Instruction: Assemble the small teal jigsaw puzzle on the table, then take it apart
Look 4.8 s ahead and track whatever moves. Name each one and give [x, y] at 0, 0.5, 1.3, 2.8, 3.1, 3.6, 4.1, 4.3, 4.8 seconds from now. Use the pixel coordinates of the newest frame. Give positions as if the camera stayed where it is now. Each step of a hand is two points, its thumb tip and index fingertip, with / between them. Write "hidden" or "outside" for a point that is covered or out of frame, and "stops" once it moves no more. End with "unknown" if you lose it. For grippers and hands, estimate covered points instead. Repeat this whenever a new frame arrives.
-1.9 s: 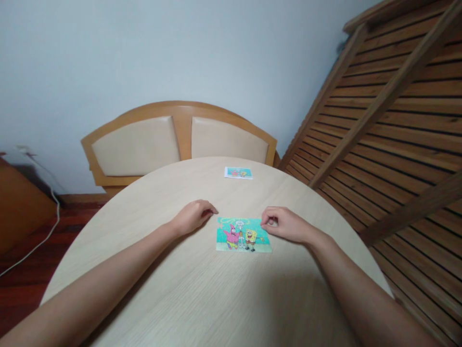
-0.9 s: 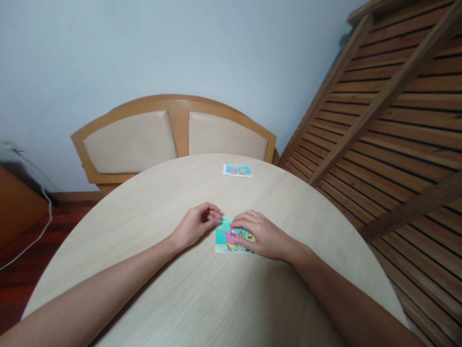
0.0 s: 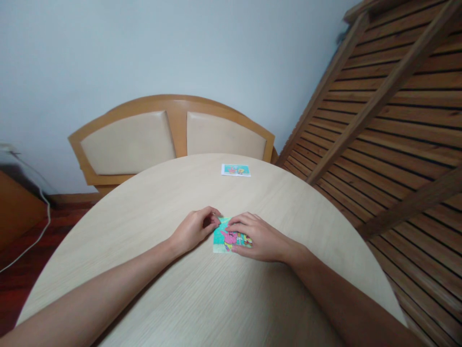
small teal jigsaw puzzle: [240, 236] [240, 237] [255, 216] [277, 192] [277, 192] [277, 192] [276, 191] [275, 200] [236, 227]
white-bordered reference picture card: [235, 170] [235, 170] [235, 170] [235, 170] [235, 170] [233, 170] [232, 179] stops
left hand: [218, 224]/[221, 219] [215, 223]/[213, 212] [220, 221]/[217, 210] [227, 236]/[227, 214] [226, 235]/[227, 214] [226, 235]/[227, 215] [225, 233]/[226, 214] [226, 233]/[225, 209] [227, 241]/[226, 207]
right hand: [232, 250]/[226, 234] [235, 255]/[226, 235] [254, 227]/[245, 217] [238, 234]/[238, 211] [240, 204]/[244, 189] [230, 187]/[237, 178] [247, 195]/[258, 183] [250, 204]/[262, 194] [238, 244]/[237, 210]

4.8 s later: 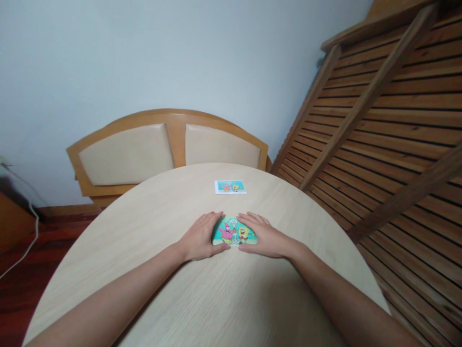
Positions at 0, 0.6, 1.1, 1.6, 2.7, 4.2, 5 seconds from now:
left hand: [228, 247]/[225, 214] [227, 258]/[228, 220] [228, 259]/[229, 219] [236, 252]/[237, 236] [225, 247]/[228, 225] [225, 222]/[223, 219] [231, 227]/[229, 231]
right hand: [238, 249]/[236, 216] [239, 256]/[234, 217] [240, 224]/[234, 214] [237, 225]/[233, 215] [240, 265]/[233, 224] [232, 228]/[228, 227] [238, 217]/[236, 213]

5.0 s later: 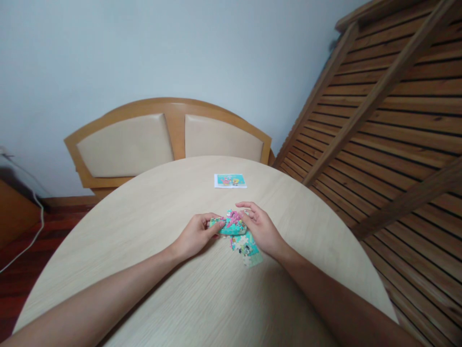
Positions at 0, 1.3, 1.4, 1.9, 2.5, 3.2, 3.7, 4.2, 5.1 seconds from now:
small teal jigsaw puzzle: [235, 233] [237, 240] [237, 240] [238, 239] [237, 244] stops
left hand: [229, 222]/[227, 227] [224, 223]/[227, 221] [222, 221]/[225, 219] [230, 247]/[232, 218] [225, 238]/[232, 222] [225, 241]/[229, 221] [222, 243]/[226, 229] [228, 233]/[226, 234] [221, 232]/[220, 223]
right hand: [237, 212]/[235, 208] [237, 230]/[226, 220] [240, 232]/[226, 216] [240, 249]/[231, 218] [237, 233]/[232, 231] [232, 253]/[231, 230] [233, 257]/[230, 232] [229, 231]/[230, 227] [233, 227]/[228, 222]

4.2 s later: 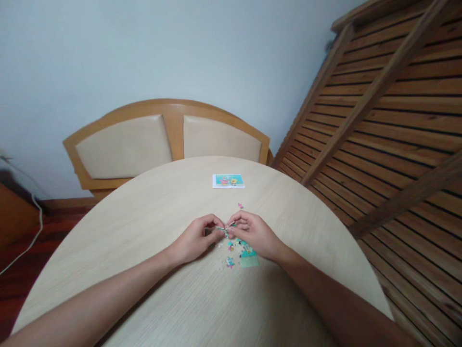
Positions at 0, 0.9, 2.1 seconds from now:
left hand: [225, 233]/[224, 233] [219, 232]/[218, 223] [211, 237]/[216, 234]
right hand: [226, 230]/[228, 226] [231, 227]/[225, 221] [245, 265]/[237, 229]

